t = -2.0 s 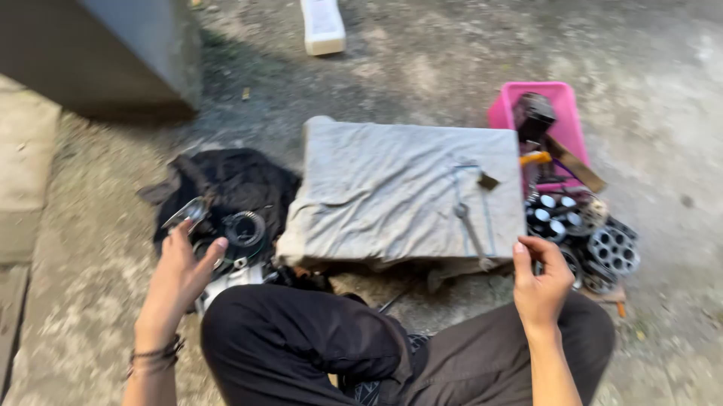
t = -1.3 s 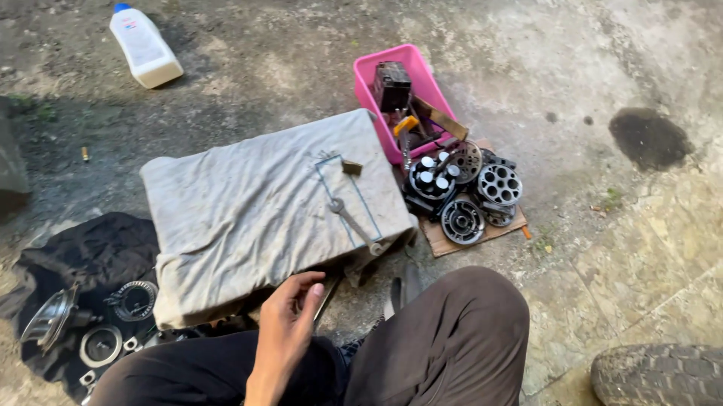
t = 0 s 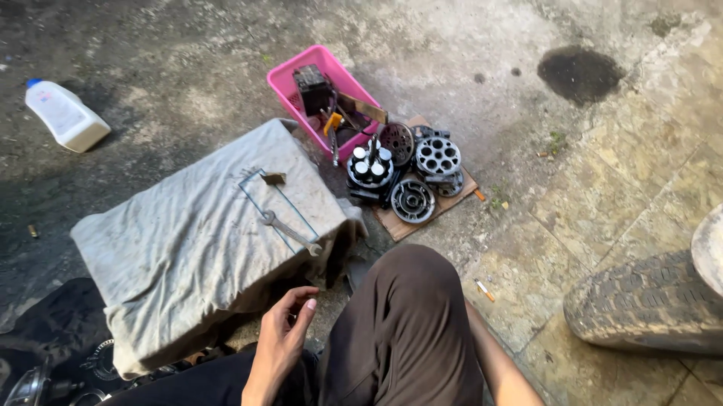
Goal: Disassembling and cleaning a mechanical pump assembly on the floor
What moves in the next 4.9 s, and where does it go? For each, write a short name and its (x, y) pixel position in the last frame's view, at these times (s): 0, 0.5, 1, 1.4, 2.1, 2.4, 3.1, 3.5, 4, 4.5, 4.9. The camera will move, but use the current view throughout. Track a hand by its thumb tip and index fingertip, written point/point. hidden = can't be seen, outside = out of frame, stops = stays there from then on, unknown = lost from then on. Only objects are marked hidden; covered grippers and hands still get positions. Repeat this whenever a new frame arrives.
rusty metal rod tool: hidden hidden (406, 104) (342, 117) (346, 130) (335, 134) stops
left hand: (313, 303)/(320, 294) (303, 289)/(305, 295) (319, 306)/(306, 315) (297, 326)/(290, 326) (297, 318)/(294, 315) (331, 293)/(312, 295) (293, 245)/(288, 252) (334, 217)/(331, 210) (364, 194)/(364, 182) (367, 147)/(365, 148) (367, 154)/(366, 157)
right hand: (442, 317)/(442, 315) (443, 245)/(443, 245) (419, 111)/(425, 107) (349, 126)/(347, 123) (355, 146)/(352, 141) (361, 153)/(361, 152) (331, 211)/(330, 208) (359, 216)/(358, 210) (375, 201)/(371, 193) (408, 171)/(412, 167) (402, 172)/(406, 169)

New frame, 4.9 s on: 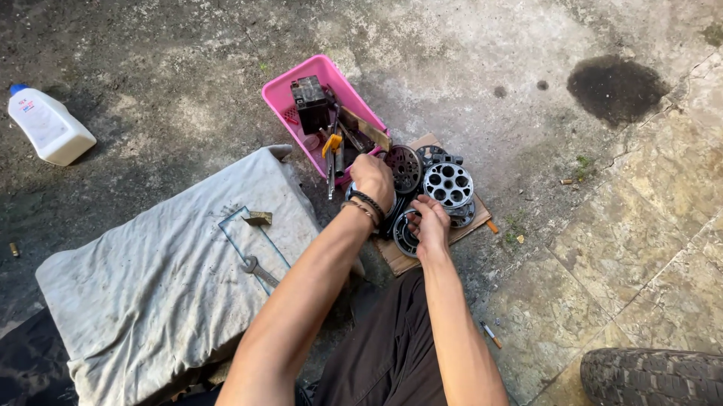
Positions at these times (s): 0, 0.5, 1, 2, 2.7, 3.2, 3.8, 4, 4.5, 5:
piston pump assembly with shaft: (386, 203) (387, 210) (410, 212) (389, 201) (245, 287) (157, 321) (156, 311) (154, 311) (161, 310) (165, 313)
left hand: (378, 179)/(376, 181) (372, 189)/(369, 191) (391, 187)/(387, 190) (353, 201)/(339, 202) (152, 349)/(163, 337) (65, 383)/(90, 365) (84, 365)/(110, 348) (81, 365)/(108, 349) (83, 366)/(104, 352) (90, 362)/(111, 353)
right hand: (415, 201)/(419, 198) (409, 202)/(409, 201) (423, 185)/(405, 190) (421, 189)/(418, 184) (243, 344)/(271, 280) (145, 361)/(173, 297) (155, 343)/(162, 290) (167, 334)/(165, 290) (186, 330)/(179, 297) (185, 345)/(179, 305)

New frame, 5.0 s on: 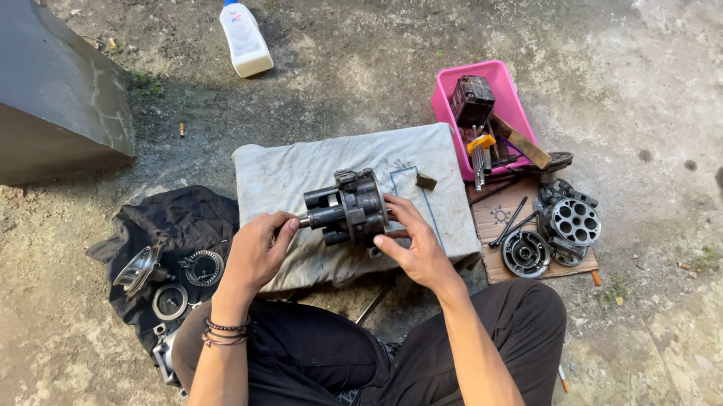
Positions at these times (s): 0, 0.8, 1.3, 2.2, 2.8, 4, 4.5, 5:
piston pump assembly with shaft: (348, 210) (366, 199) (361, 199) (378, 196) (364, 200) (354, 211) (359, 217) (392, 213)
left hand: (293, 222)/(299, 224) (307, 197)/(298, 214) (303, 197)/(298, 215) (346, 199)/(344, 176) (343, 202)/(329, 171) (355, 208)/(323, 188) (331, 177)/(347, 175) (391, 179)/(394, 179)
right hand: (374, 236)/(375, 204) (379, 217)/(383, 191) (379, 213)/(384, 191) (400, 210)/(399, 188) (378, 221)/(383, 198) (385, 235)/(386, 221) (390, 237)/(386, 222) (423, 240)/(416, 240)

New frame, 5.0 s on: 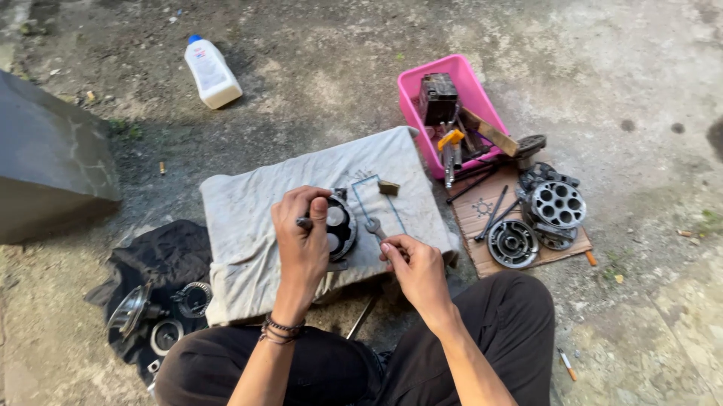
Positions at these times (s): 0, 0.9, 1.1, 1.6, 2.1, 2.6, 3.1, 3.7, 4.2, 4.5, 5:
piston pump assembly with shaft: (334, 229) (344, 227) (343, 228) (344, 227) (329, 228) (331, 221) (321, 222) (313, 206) stops
left hand: (325, 196)/(333, 194) (344, 203)/(333, 191) (342, 213)/(313, 186) (347, 264)/(304, 221) (357, 254)/(303, 217) (343, 267)/(291, 223) (338, 275)/(277, 211) (354, 252)/(270, 210) (360, 254)/(277, 215) (377, 271)/(319, 243) (417, 275)/(418, 272)
right hand: (385, 249)/(378, 249) (452, 241)/(446, 257) (455, 241)/(448, 255) (457, 240)/(449, 245) (450, 245)/(443, 248) (446, 250)/(441, 252) (414, 208)/(421, 185) (385, 183)/(390, 178) (381, 189)/(390, 183) (386, 186)/(394, 174) (489, 197)/(478, 214)

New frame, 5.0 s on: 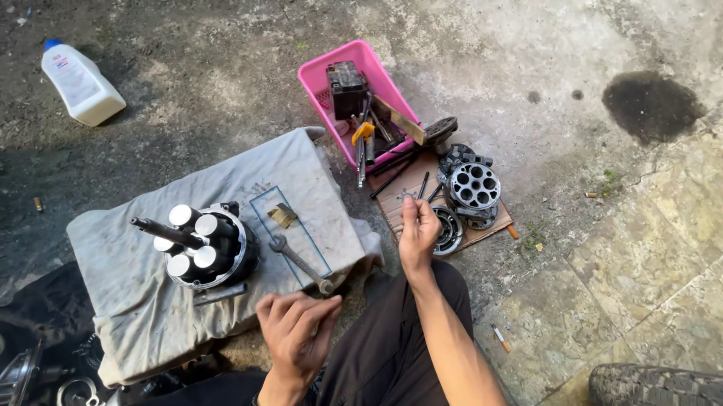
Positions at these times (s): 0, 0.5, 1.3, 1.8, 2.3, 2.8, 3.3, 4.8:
light grey cloth: (220, 250) (220, 250) (220, 250) (220, 250) (220, 250) (239, 246) (253, 240) (238, 233)
left hand: (337, 302)/(337, 299) (294, 309)/(279, 306) (258, 298)/(238, 295) (245, 316)/(192, 310) (220, 308)/(130, 296) (221, 281)/(127, 258) (218, 307)/(131, 290) (379, 325)/(379, 318)
right hand: (409, 202)/(402, 219) (410, 136)/(431, 124) (426, 119)/(442, 104) (391, 162)/(389, 159) (372, 220)/(374, 209) (370, 227)/(381, 246) (396, 213)/(401, 199) (434, 177)/(435, 174)

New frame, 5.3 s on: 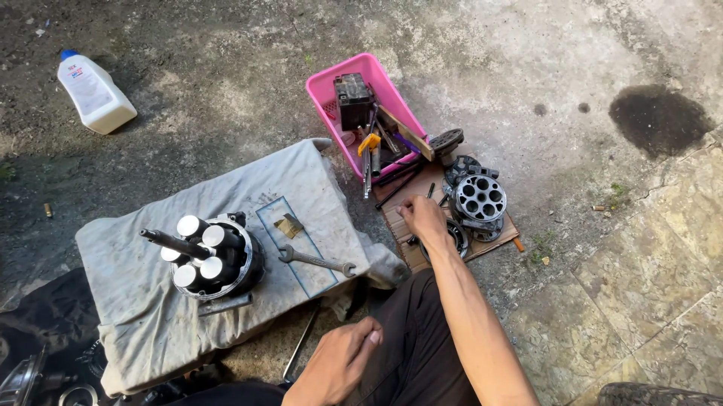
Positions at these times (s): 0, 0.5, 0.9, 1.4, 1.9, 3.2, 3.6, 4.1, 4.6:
piston pump assembly with shaft: (214, 259) (214, 259) (214, 259) (214, 259) (214, 259) (223, 257) (238, 263) stops
light grey cloth: (229, 262) (229, 262) (229, 262) (229, 262) (229, 262) (199, 291) (185, 292) (189, 285) (180, 290)
left hand: (375, 337)/(377, 338) (368, 347)/(354, 355) (351, 335)/(349, 330) (334, 349)/(332, 344) (252, 291)/(108, 277) (244, 314)/(150, 260) (253, 310)/(172, 275) (243, 304)/(169, 277) (245, 308)/(168, 280)
right hand: (399, 210)/(403, 211) (395, 213)/(392, 201) (399, 212)/(394, 202) (396, 210)/(392, 194) (401, 201)/(403, 189) (287, 325)/(284, 300) (213, 323)/(227, 294) (218, 320)/(226, 305) (220, 340)/(224, 324)

